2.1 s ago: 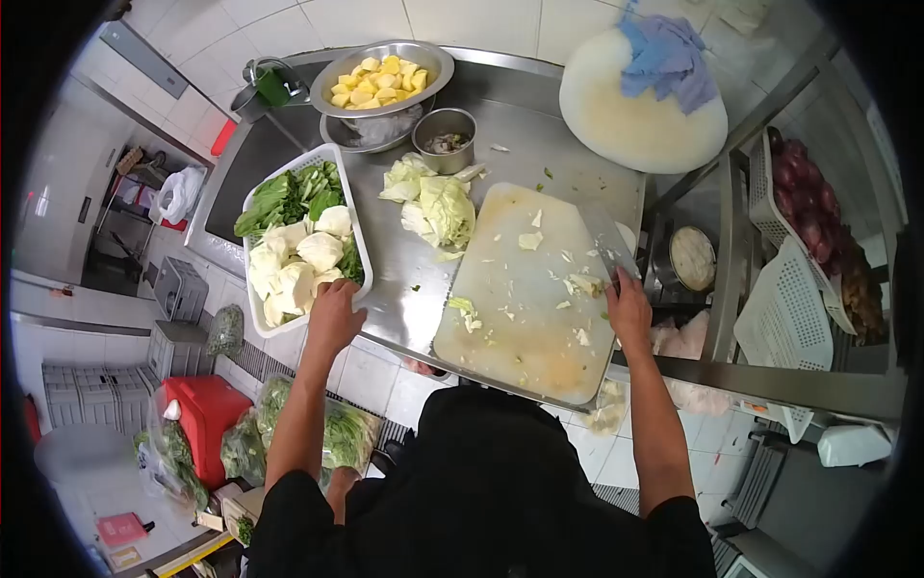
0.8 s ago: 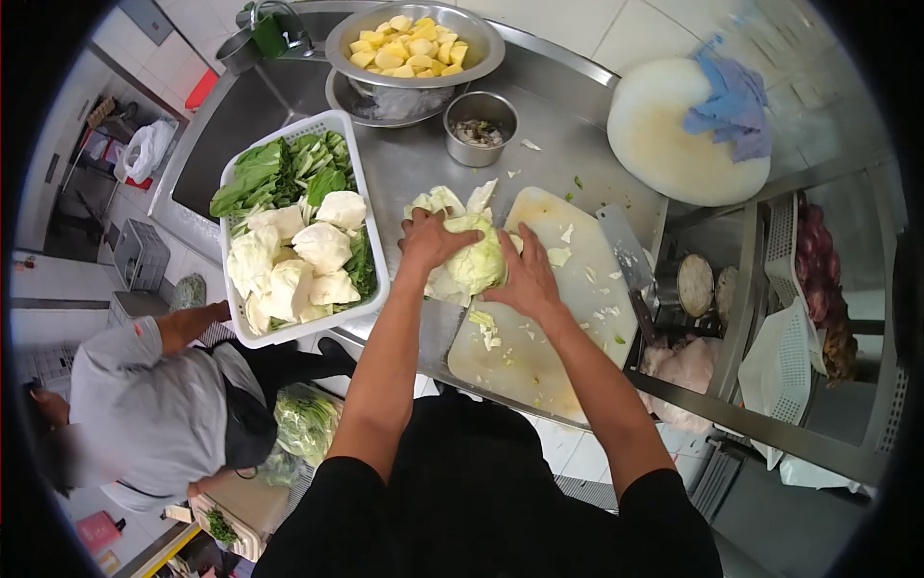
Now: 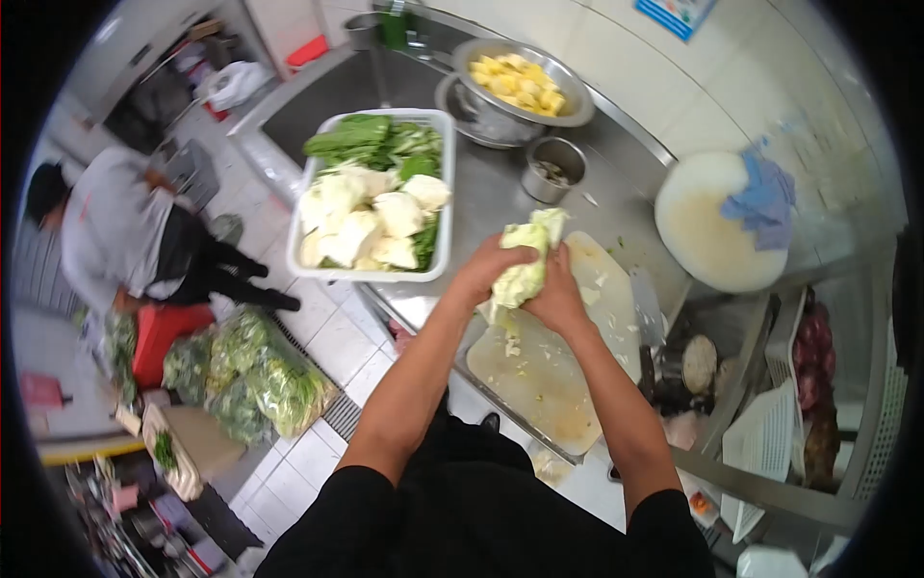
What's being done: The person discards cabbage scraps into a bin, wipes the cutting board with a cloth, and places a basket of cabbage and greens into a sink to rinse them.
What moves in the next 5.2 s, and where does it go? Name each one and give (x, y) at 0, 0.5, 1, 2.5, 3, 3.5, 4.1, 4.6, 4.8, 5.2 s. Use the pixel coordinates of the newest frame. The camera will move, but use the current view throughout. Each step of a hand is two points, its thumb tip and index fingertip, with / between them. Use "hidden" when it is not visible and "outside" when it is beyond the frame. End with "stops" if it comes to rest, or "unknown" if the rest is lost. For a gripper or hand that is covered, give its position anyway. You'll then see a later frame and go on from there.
bunch of cabbage leaves: (524, 264) (412, 385) (301, 543) outside stops
pale cabbage scraps: (542, 223) (542, 223) (542, 223) (542, 223) (542, 223) (542, 223) (544, 224) (482, 284) (395, 382) (371, 481)
left hand: (536, 255)/(540, 242) (403, 457)/(401, 425) outside outside outside (465, 484)/(462, 473) (548, 237)/(538, 223) (476, 290)/(483, 278) (388, 406)/(392, 391) (365, 517)/(364, 504)
right hand: (516, 293)/(533, 245) (410, 470)/(395, 423) outside (446, 528)/(449, 522) (467, 555)/(468, 542) (584, 430)/(583, 419) (598, 436)/(597, 431) (501, 289)/(514, 255) (491, 305)/(484, 290) (479, 296)/(479, 283)

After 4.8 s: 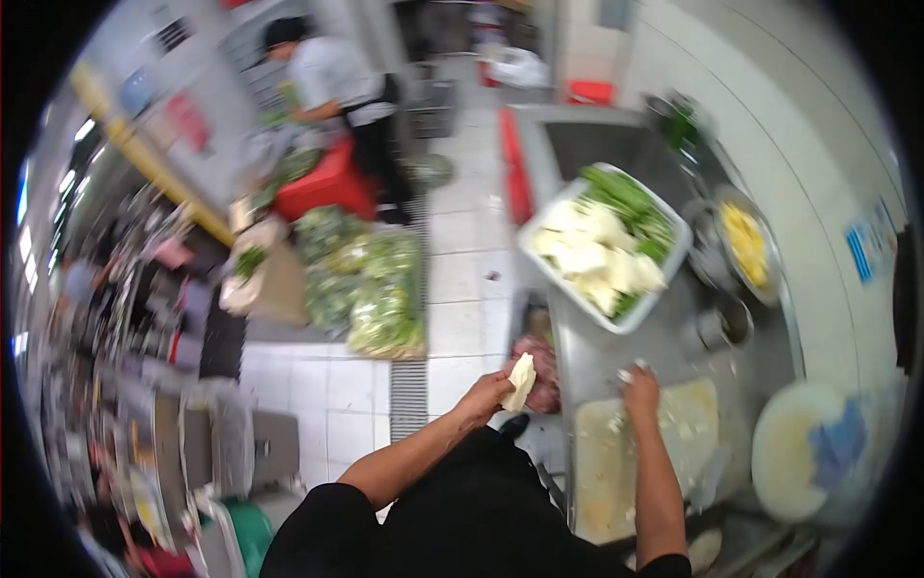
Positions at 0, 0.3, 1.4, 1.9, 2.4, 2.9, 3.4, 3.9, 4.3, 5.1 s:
pale cabbage scraps: (520, 381) (421, 443) (224, 505) hidden hidden hidden hidden hidden hidden hidden
steel cleaver: (706, 484) (706, 484) (706, 484) (706, 484) (706, 484) (706, 484) (706, 484) (706, 484) (706, 484) (663, 504)
blue cloth: (837, 445) (837, 445) (837, 445) (837, 445) (837, 445) (837, 445) (837, 445) (867, 433) (760, 353) (730, 369)
left hand: (515, 390)/(524, 383) (413, 451)/(421, 442) (208, 504)/(213, 499) (169, 531)/(164, 531) (374, 493)/(377, 482) (568, 479)/(573, 471) (812, 464)/(821, 448) unknown
right hand: (628, 384)/(631, 370) (626, 371)/(632, 363) (250, 494)/(247, 482) (366, 488)/(373, 488) (449, 523)/(456, 512) outside outside (549, 565)/(552, 561) (661, 537)/(671, 535) (629, 541)/(638, 546)

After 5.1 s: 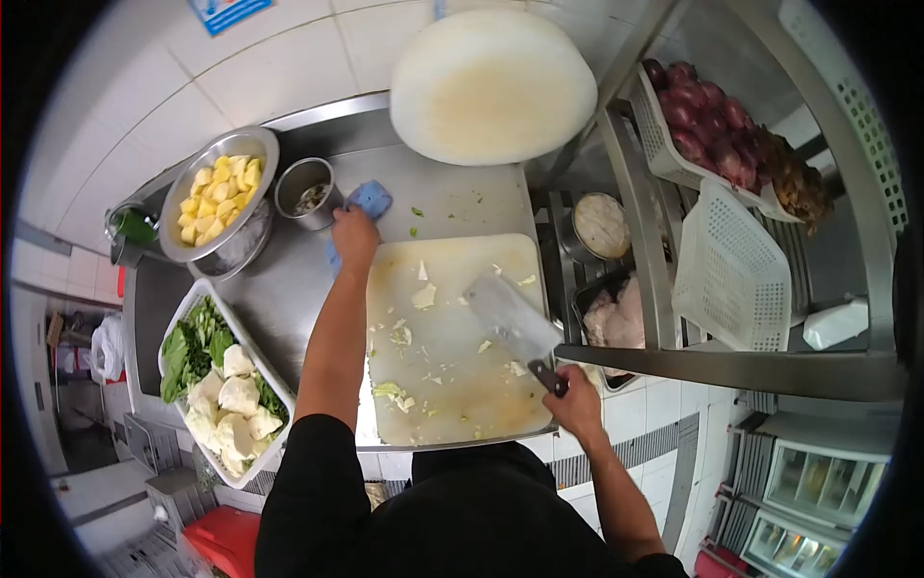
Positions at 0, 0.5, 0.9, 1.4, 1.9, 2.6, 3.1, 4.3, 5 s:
steel cleaver: (517, 324) (561, 381) (562, 382) (565, 386) (551, 381) (569, 395) (530, 382) (586, 392) (592, 412)
blue cloth: (362, 211) (546, 205) (376, 163) (546, 208) (381, 272) (429, 227) (347, 422) (398, 386) (428, 510)
left hand: (365, 222)/(358, 214) (542, 181)/(538, 175) (384, 153)/(370, 149) (546, 193)/(543, 188) (400, 281)/(384, 258) (432, 227)/(429, 206) (358, 435)/(360, 423) (381, 397)/(374, 391) (442, 488)/(434, 478)
right hand: (551, 394)/(563, 375) (573, 461)/(587, 449) (577, 462)/(590, 449) (576, 468)/(588, 457) (578, 461)/(588, 448) (584, 473)/(593, 463) (577, 456)/(583, 442) (629, 459)/(633, 447) (632, 468)/(636, 456)

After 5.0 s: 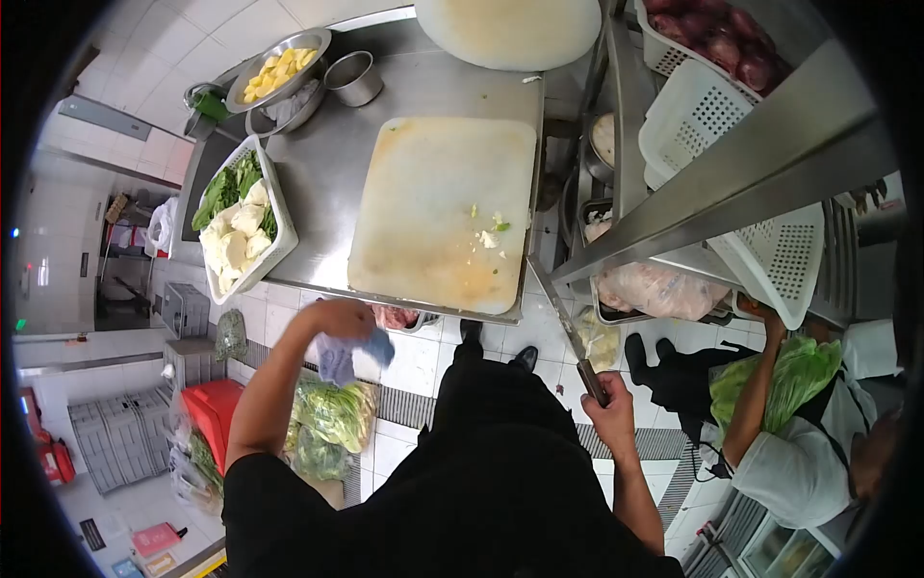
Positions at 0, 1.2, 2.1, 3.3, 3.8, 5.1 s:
steel cleaver: (559, 312) (567, 305) (507, 252) (540, 236) (528, 215) (561, 214)
blue cloth: (352, 351) (391, 186) (321, 247) (536, 319) (327, 184) (440, 97)
left hand: (369, 327)/(371, 320) (378, 175)/(383, 175) (325, 269)/(327, 255) (512, 296)/(522, 293) (347, 188)/(336, 181) (428, 97)/(438, 86)
right hand: (586, 397)/(595, 384) (594, 393)/(603, 379) (551, 344)/(559, 328) (584, 348)/(591, 326) (554, 330)/(568, 313) (541, 306)/(559, 298)

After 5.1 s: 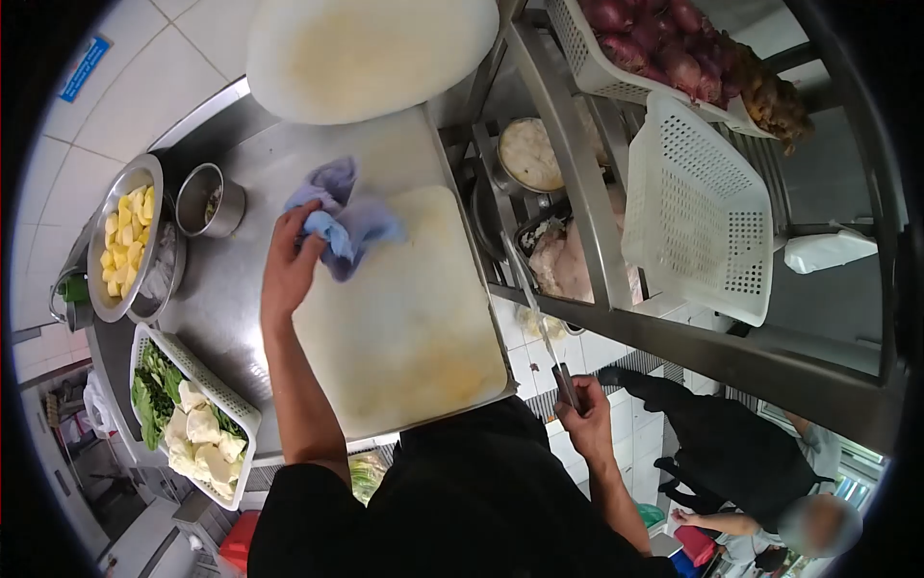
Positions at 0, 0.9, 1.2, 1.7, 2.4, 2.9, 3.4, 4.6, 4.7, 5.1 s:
steel cleaver: (531, 301) (500, 211) (522, 280) (499, 223) (541, 353) (536, 342) (518, 333) (470, 272) (434, 267) (372, 241)
blue cloth: (342, 220) (495, 259) (480, 201) (484, 293) (332, 149) (424, 123) (267, 261) (439, 369) (409, 419) (399, 393)
left hand: (330, 229)/(330, 202) (474, 252)/(504, 249) (461, 190)/(486, 187) (470, 270)/(511, 258) (343, 173)/(324, 162) (387, 133)/(385, 122) (255, 288)/(256, 275) (417, 445)/(422, 443) (389, 474)/(393, 469) (387, 520)/(369, 501)
right hand: (557, 405)/(566, 388) (526, 321)/(540, 283) (539, 390)/(553, 358) (559, 350)/(545, 340) (566, 423)/(563, 415) (561, 417)/(558, 408) (543, 408)/(541, 399) (517, 389)/(512, 368) (489, 379)/(481, 356) (430, 419)/(425, 389)

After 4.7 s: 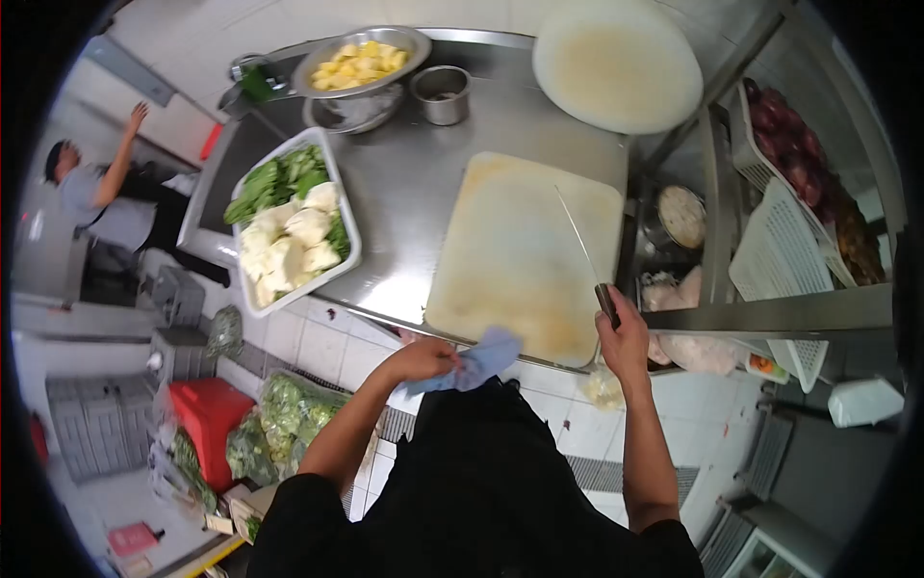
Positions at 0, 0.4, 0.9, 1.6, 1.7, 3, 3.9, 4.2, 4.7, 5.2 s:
steel cleaver: (582, 243) (558, 190) (550, 186) stops
blue cloth: (474, 361) (502, 313) (555, 279) stops
white basket of cabbage and greens: (292, 221) (292, 221) (292, 221) (289, 220) (285, 219) (297, 188) (299, 174) (299, 174) (299, 174) hidden
left hand: (451, 369)/(455, 370) (463, 363)/(467, 329) (333, 423)/(333, 405) (216, 299)/(223, 288) (212, 269)/(219, 259) (258, 206)/(262, 204) (277, 100)/(285, 104) (260, 87)/(272, 91) (267, 174)/(269, 178) (297, 253)/(301, 258)
right hand: (608, 309)/(613, 286) (567, 292)/(578, 266) (360, 321)/(366, 313) (291, 274)/(312, 264) (292, 267)/(312, 257) (334, 185)/(339, 182) (278, 98)/(275, 103) (253, 113)/(265, 107) (228, 85)/(245, 79) (265, 427)/(271, 429)

